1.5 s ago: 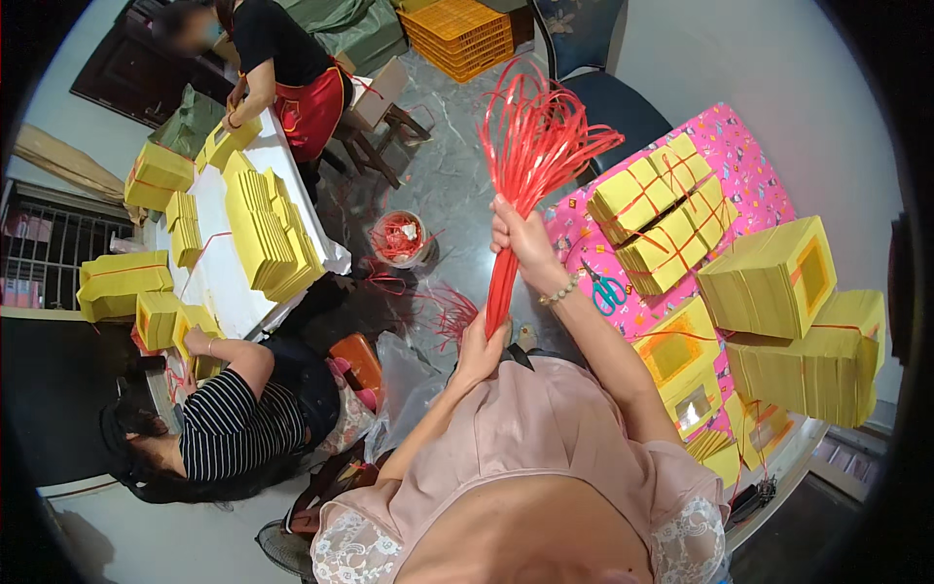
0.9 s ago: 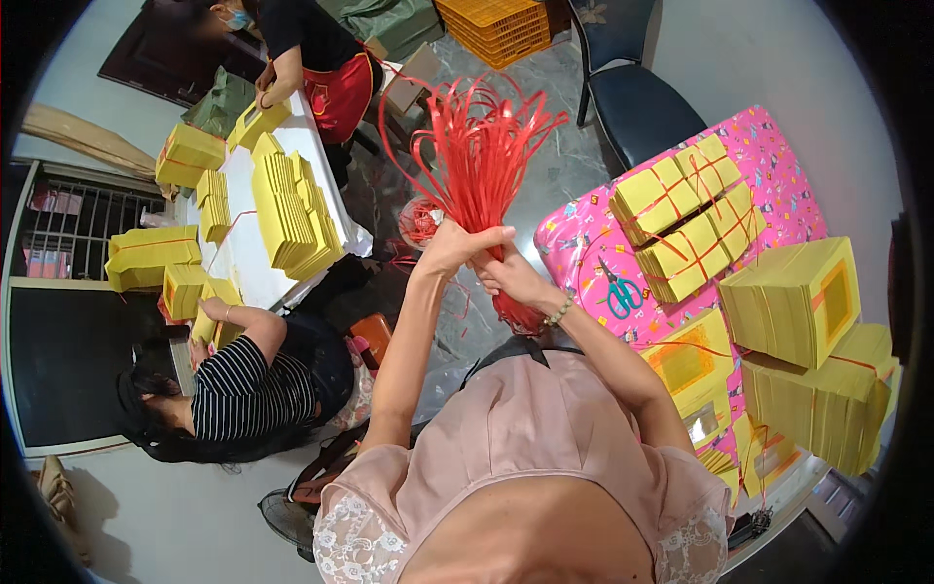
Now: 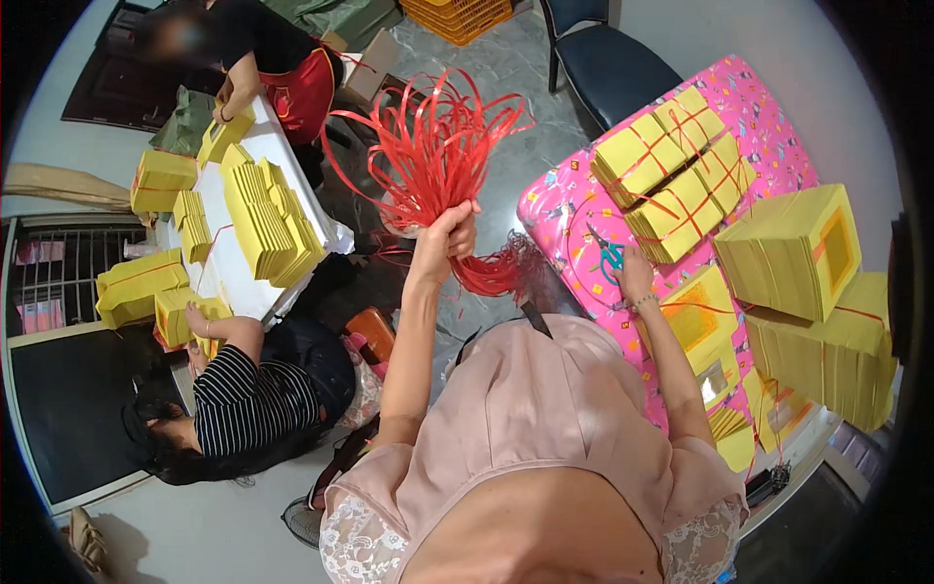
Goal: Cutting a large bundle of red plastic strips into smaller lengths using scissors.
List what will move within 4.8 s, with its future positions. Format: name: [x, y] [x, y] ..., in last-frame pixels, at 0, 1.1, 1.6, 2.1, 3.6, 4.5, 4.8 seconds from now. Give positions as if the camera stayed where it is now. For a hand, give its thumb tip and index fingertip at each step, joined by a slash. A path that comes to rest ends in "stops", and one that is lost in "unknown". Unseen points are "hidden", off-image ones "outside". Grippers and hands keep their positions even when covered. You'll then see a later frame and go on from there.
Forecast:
bundle of red plastic strips: [442, 197] [430, 205] [436, 208] [442, 207] [454, 217] stops
teal-handled scissors: [607, 254] [543, 232] [548, 209] [549, 204] [554, 188] [548, 216] [551, 200]
left hand: [464, 203]/[476, 214] [442, 223]/[452, 241] [446, 225]/[456, 242] [447, 224]/[455, 240] [459, 233]/[465, 251] stops
right hand: [615, 272]/[627, 252] [586, 234]/[533, 252] [577, 198]/[537, 242] [562, 201]/[537, 234] [584, 176]/[548, 220] [577, 205]/[541, 254] [579, 187]/[545, 241]

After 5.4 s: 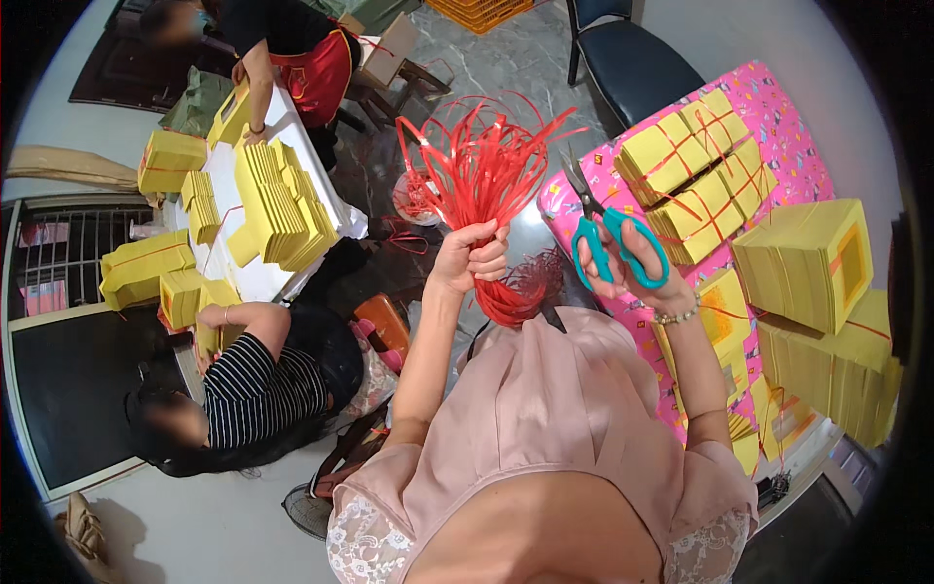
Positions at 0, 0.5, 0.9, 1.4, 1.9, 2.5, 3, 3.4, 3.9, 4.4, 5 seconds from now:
bundle of red plastic strips: [476, 204] [493, 208] [499, 215] [495, 214] [501, 217] [504, 218] stops
teal-handled scissors: [601, 223] [591, 221] [598, 209] [606, 214] [585, 216] [590, 201] [589, 198] [589, 200] [593, 195] [594, 185] [591, 212]
left hand: [489, 220]/[497, 237] [505, 229]/[511, 250] [508, 240]/[510, 261] [508, 239]/[511, 262] [516, 241]/[517, 261] [520, 245]/[521, 261] unknown
right hand: [631, 216]/[589, 261] [613, 219]/[576, 257] [626, 200]/[584, 242] [641, 206]/[593, 250] [601, 207]/[566, 246] [605, 190]/[566, 231] [603, 189]/[572, 229] [606, 191]/[576, 232] [613, 184]/[581, 230] [620, 170]/[585, 223] [611, 199]/[572, 251]

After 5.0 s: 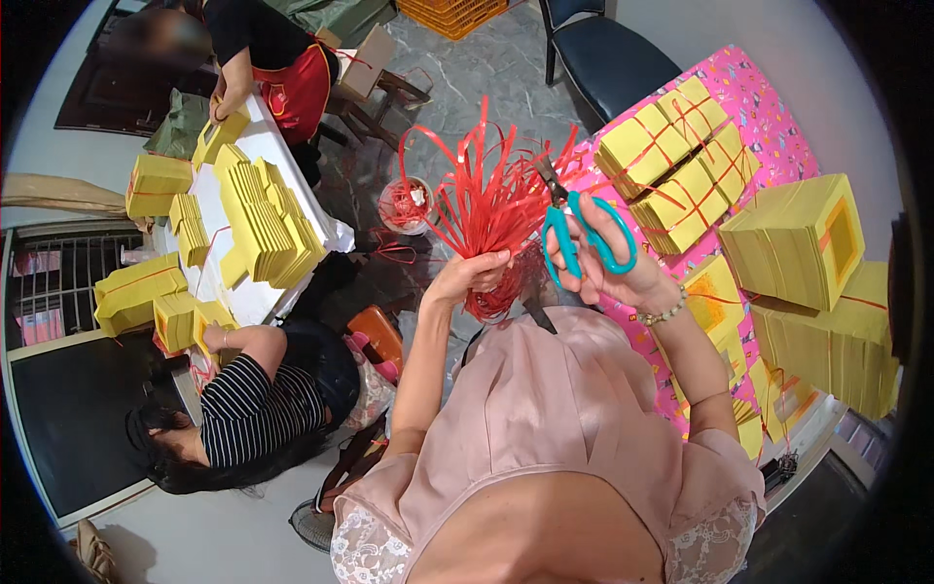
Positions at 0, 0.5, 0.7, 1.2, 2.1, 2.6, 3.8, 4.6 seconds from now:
bundle of red plastic strips: [490, 226] [494, 228] [492, 229] [495, 231] [489, 237] [489, 234] [495, 235] [473, 238]
teal-handled scissors: [569, 209] [571, 200] [567, 215] [566, 208] [564, 241] [559, 243] [560, 217] [573, 208]
left hand: [506, 252]/[507, 265] [509, 254]/[507, 265] [507, 256]/[507, 263] [508, 264]/[509, 255] [504, 265]/[502, 242] [504, 262]/[502, 239] [500, 264]/[502, 248] [492, 269]/[495, 260]
right hand: [588, 195]/[554, 250] [593, 185]/[562, 234] [590, 194]/[551, 253] [586, 190]/[553, 242] [584, 213]/[550, 275] [571, 221]/[545, 282] [576, 196]/[550, 245] [589, 193]/[567, 236]

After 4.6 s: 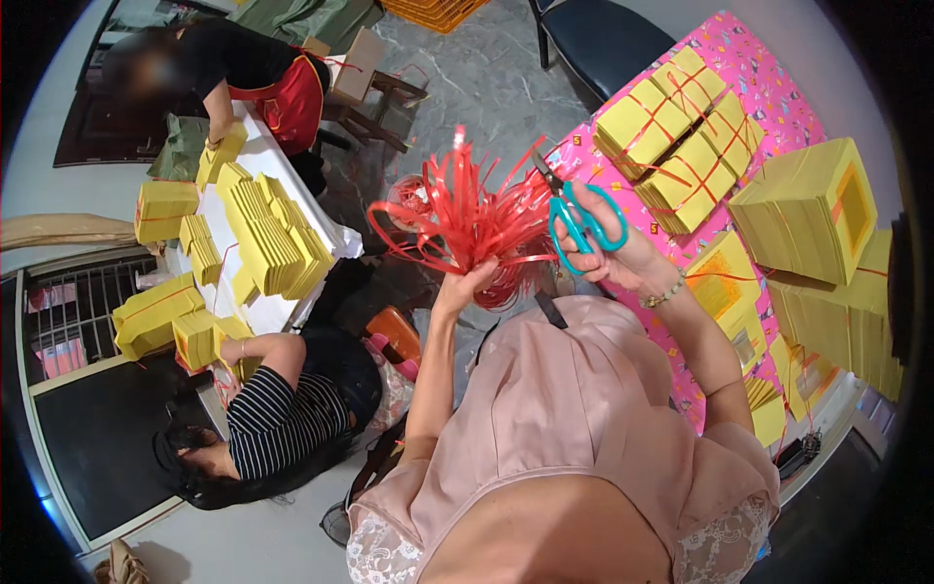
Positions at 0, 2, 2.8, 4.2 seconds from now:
bundle of red plastic strips: [474, 237] [469, 214] [476, 212] [487, 227]
teal-handled scissors: [568, 200] [535, 239] [553, 229] [546, 231]
left hand: [497, 266]/[499, 256] [479, 227]/[505, 249] [486, 230]/[514, 244] [505, 244]/[505, 233]
right hand: [583, 182]/[564, 229] [546, 235]/[532, 275] [565, 229]/[542, 257] [558, 218]/[538, 266]

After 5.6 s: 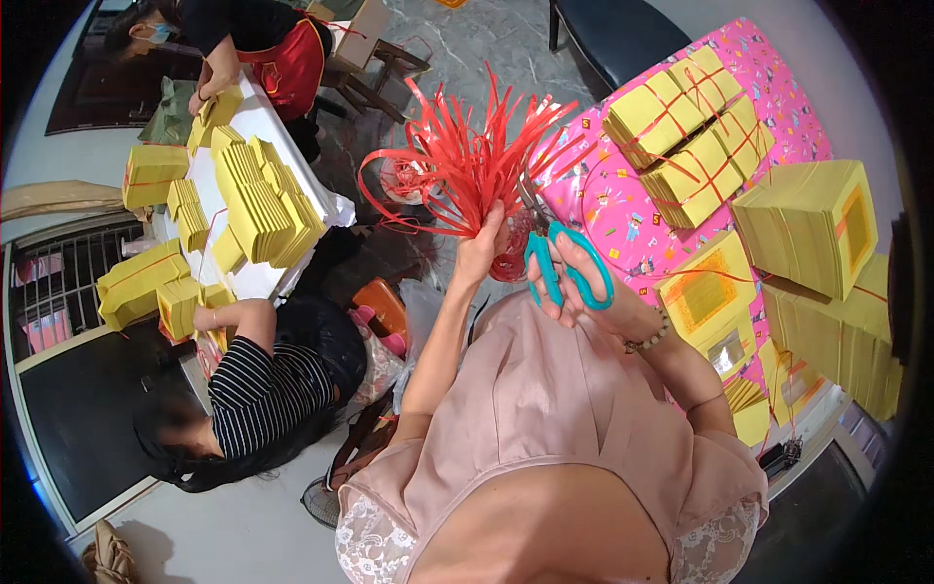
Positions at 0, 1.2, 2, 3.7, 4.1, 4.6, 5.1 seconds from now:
bundle of red plastic strips: [477, 190] [485, 186] [485, 189] [492, 189] [496, 191] [496, 190] [493, 180]
teal-handled scissors: [549, 239] [535, 217] [539, 210] [541, 224] [542, 220] [549, 215] [557, 223]
left hand: [495, 202]/[498, 225] [494, 209]/[515, 225] [504, 208]/[512, 213] [507, 222]/[525, 237] [492, 232]/[507, 250] [503, 212]/[531, 234] [501, 195]/[518, 192]
right hand: [563, 230]/[539, 275] [544, 211]/[510, 247] [557, 202]/[520, 244] [551, 215]/[518, 247] [556, 211]/[516, 246] [569, 210]/[526, 242] [569, 220]/[535, 252]

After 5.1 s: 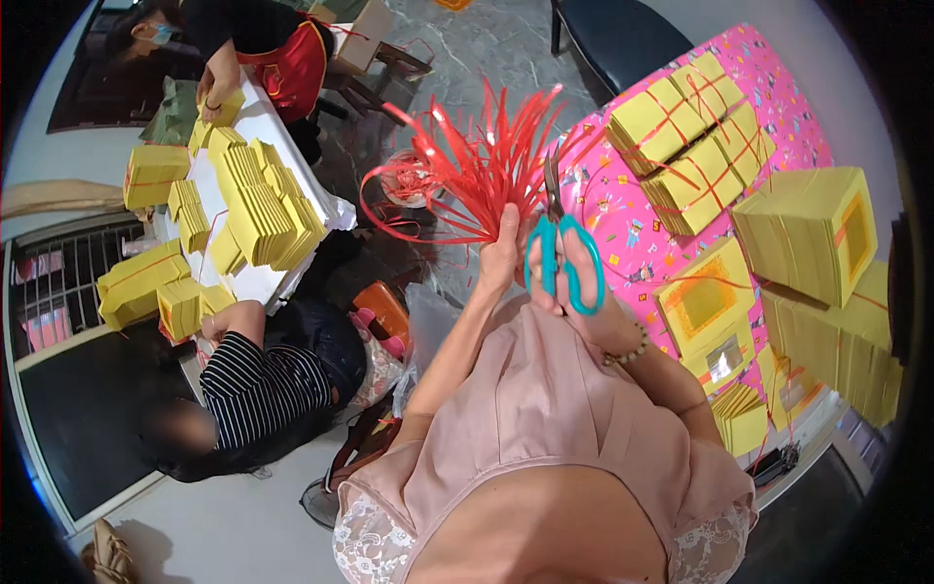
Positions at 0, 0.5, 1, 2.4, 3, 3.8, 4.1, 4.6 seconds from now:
bundle of red plastic strips: [495, 187] [491, 190] [515, 177] [542, 176] [544, 175] [543, 165] [547, 168] [553, 167]
teal-handled scissors: [558, 232] [579, 224] [557, 253] [560, 239] [568, 236] [563, 239] [569, 219] [570, 206]
left hand: [502, 203]/[519, 199] [481, 203]/[533, 224] [517, 193]/[529, 232] [543, 213]/[542, 215] [550, 210]/[545, 202] [547, 205]/[541, 189] [551, 212]/[546, 192] [558, 212]/[550, 200]
right hand: [569, 230]/[535, 261] [590, 227]/[566, 256] [564, 274]/[551, 285] [563, 253]/[553, 266] [576, 249]/[556, 266] [573, 242]/[547, 268] [575, 225]/[550, 254] [580, 202]/[548, 231]

